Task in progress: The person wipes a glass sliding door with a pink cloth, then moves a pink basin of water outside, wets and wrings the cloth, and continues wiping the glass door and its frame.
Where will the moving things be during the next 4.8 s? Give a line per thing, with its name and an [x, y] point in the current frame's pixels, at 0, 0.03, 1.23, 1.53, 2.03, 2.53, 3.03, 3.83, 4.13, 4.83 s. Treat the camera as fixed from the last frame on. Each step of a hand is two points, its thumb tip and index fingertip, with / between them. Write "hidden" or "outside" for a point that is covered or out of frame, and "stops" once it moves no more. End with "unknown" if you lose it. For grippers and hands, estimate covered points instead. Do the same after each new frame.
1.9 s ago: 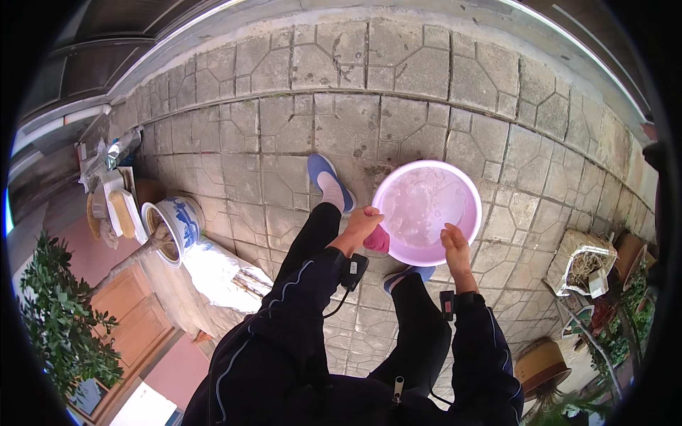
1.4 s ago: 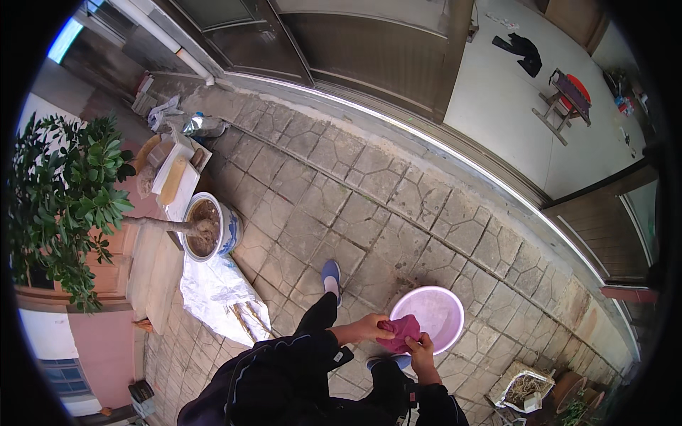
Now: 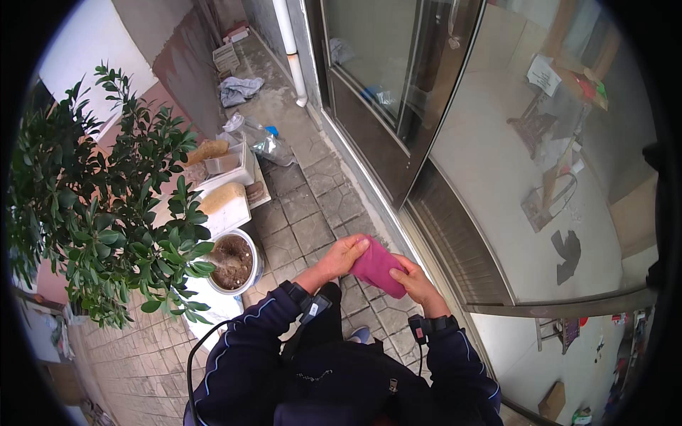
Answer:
pink cloth: [378, 266] [375, 262] [357, 152] [347, 127] [370, 114] [381, 73] [384, 38] hidden hidden hidden
left hand: [367, 244]/[373, 251] [365, 233]/[372, 241] [344, 146]/[352, 147] [350, 122]/[354, 119] [365, 99]/[364, 103] [374, 65]/[387, 67] [379, 23]/[407, 40] [371, 12]/[390, 13] [369, 16]/[386, 17] [378, 25]/[385, 27]
right hand: [392, 272]/[385, 262] [388, 273]/[382, 257] [374, 143]/[364, 140] [384, 149]/[392, 141] [376, 111]/[372, 111] [386, 74]/[393, 71] [382, 53]/[379, 30] unknown

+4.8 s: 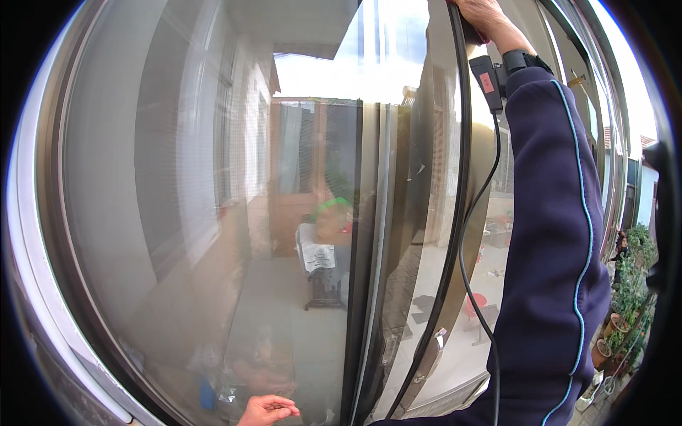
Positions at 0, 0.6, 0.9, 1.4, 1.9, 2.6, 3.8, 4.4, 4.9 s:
pink cloth: [472, 27] [464, 181] outside [331, 259] [365, 172] [173, 163] [196, 138] outside [135, 72]
left hand: [289, 410]/[292, 404] [289, 406]/[291, 401] [287, 405]/[288, 399] [291, 402]/[292, 398] [294, 410]/[298, 407] [259, 410]/[263, 406] [255, 409]/[261, 407] [243, 411]/[248, 408] [235, 413]/[241, 409]
right hand: outside [467, 202]/[460, 181] outside [362, 295]/[340, 311] [388, 205]/[353, 214] [207, 186]/[188, 195] [228, 168]/[198, 172] outside [157, 77]/[134, 85]

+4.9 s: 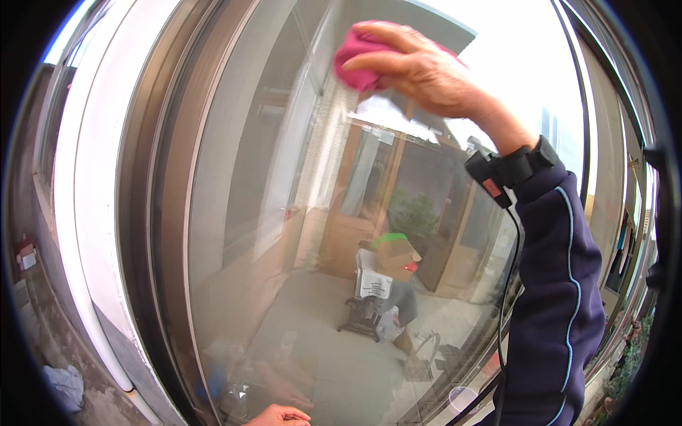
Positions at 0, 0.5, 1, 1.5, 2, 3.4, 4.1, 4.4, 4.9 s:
pink cloth: [368, 59] outside [530, 40] outside [489, 35] [454, 14] outside [249, 11] [208, 173]
left hand: [305, 423]/[310, 420] [270, 413]/[275, 410] [269, 413]/[274, 410] [271, 412]/[274, 409] [264, 410]/[266, 407] [257, 405]/[259, 403] [238, 417]/[242, 415] [212, 416]/[222, 413] [173, 264]/[163, 222]
right hand: [391, 80]/[365, 72] outside [525, 46]/[528, 30] [439, 15]/[428, 1] [494, 47]/[480, 27] [458, 28]/[449, 4] outside [254, 22]/[236, 8] [219, 211]/[177, 185]

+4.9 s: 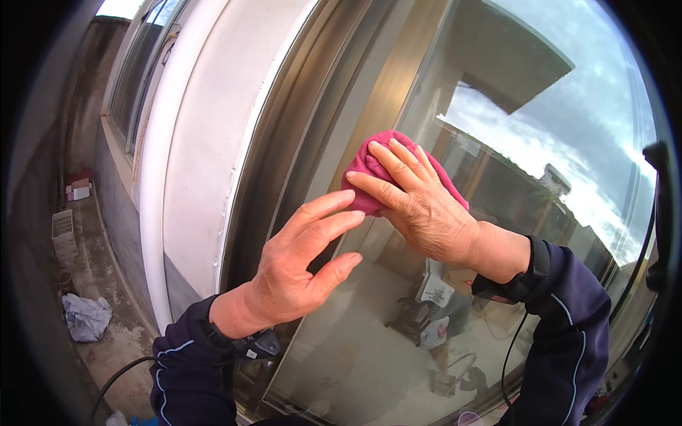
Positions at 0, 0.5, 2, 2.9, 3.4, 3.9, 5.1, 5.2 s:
pink cloth: [392, 173] [404, 163] [361, 154] outside [420, 20] [291, 276] [266, 329] [265, 338]
left hand: [345, 255]/[353, 214] [397, 181]/[419, 146] [354, 169]/[371, 144] outside [415, 35]/[428, 17] [295, 299]/[307, 281] [269, 337]/[277, 325] [268, 346]/[275, 336]
right hand: [390, 209]/[360, 175] [484, 348]/[495, 307] [486, 385]/[491, 379] [487, 387]/[491, 382] [475, 396]/[481, 391] [485, 395]/[488, 389] stops

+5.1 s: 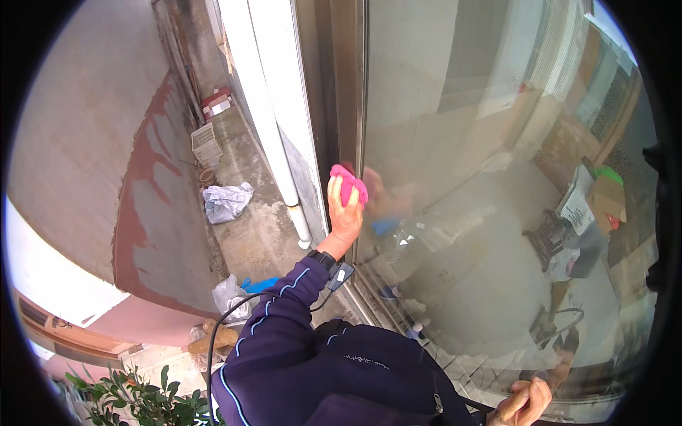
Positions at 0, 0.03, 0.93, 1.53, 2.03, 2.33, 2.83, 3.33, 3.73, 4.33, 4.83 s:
pink cloth: [350, 185] [350, 196] [482, 85] [366, 133] [406, 203] [427, 240] [417, 249] [393, 235] [380, 228] [376, 234] [379, 248]
sliding glass door with metal handle: [496, 176] [496, 176] [496, 176] [496, 176] [496, 176] [589, 228] [579, 226] [545, 246] [535, 244] [551, 245] [555, 246]
left hand: [355, 196]/[358, 181] [356, 207]/[358, 194] [479, 132]/[511, 116] [374, 152]/[369, 126] [413, 224]/[417, 216] [425, 251]/[433, 255] [411, 257]/[421, 269] [391, 244]/[397, 253] [377, 237]/[384, 244] [377, 243]/[384, 248] [372, 255]/[381, 262]
right hand: [531, 387]/[534, 382] [531, 386]/[534, 381] [531, 385]/[538, 380] [525, 391]/[533, 392] outside outside outside stops

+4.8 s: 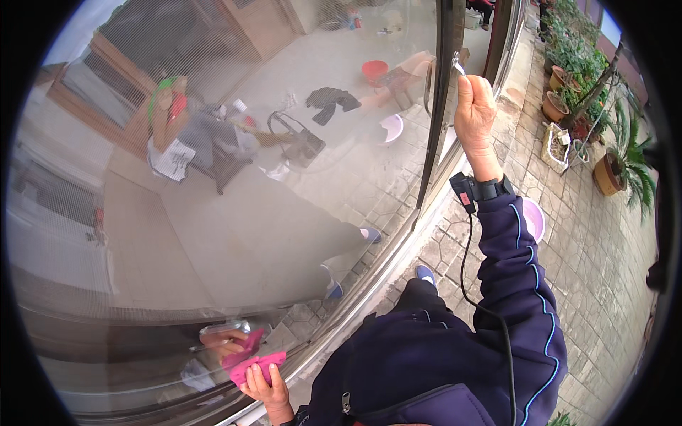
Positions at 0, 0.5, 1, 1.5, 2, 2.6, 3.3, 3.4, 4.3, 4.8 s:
pink cloth: [257, 367] [356, 256] [500, 105] [429, 163] [411, 123] [430, 146] [440, 159] [438, 163] [439, 85] [374, 220]
sliding glass door with metal handle: [218, 160] [231, 151] [231, 151] [231, 151] [216, 168] [238, 149] [253, 138] [261, 138] [244, 152] [229, 149]
left hand: [267, 371]/[270, 364] [362, 271]/[373, 266] [380, 267]/[378, 233] [298, 369]/[299, 364] [213, 412]/[214, 405] [221, 386]/[217, 380] [233, 369]/[227, 367] [236, 368]/[228, 366] [231, 371]/[225, 369] [238, 364]/[224, 370]
right hand: [459, 79]/[462, 82] [425, 215]/[426, 182] [470, 122]/[491, 86] [420, 160]/[420, 143] [407, 142]/[411, 124] [412, 151]/[425, 133] [428, 162]/[437, 150] [432, 163]/[438, 156] [426, 101]/[431, 77] [387, 224]/[372, 229]

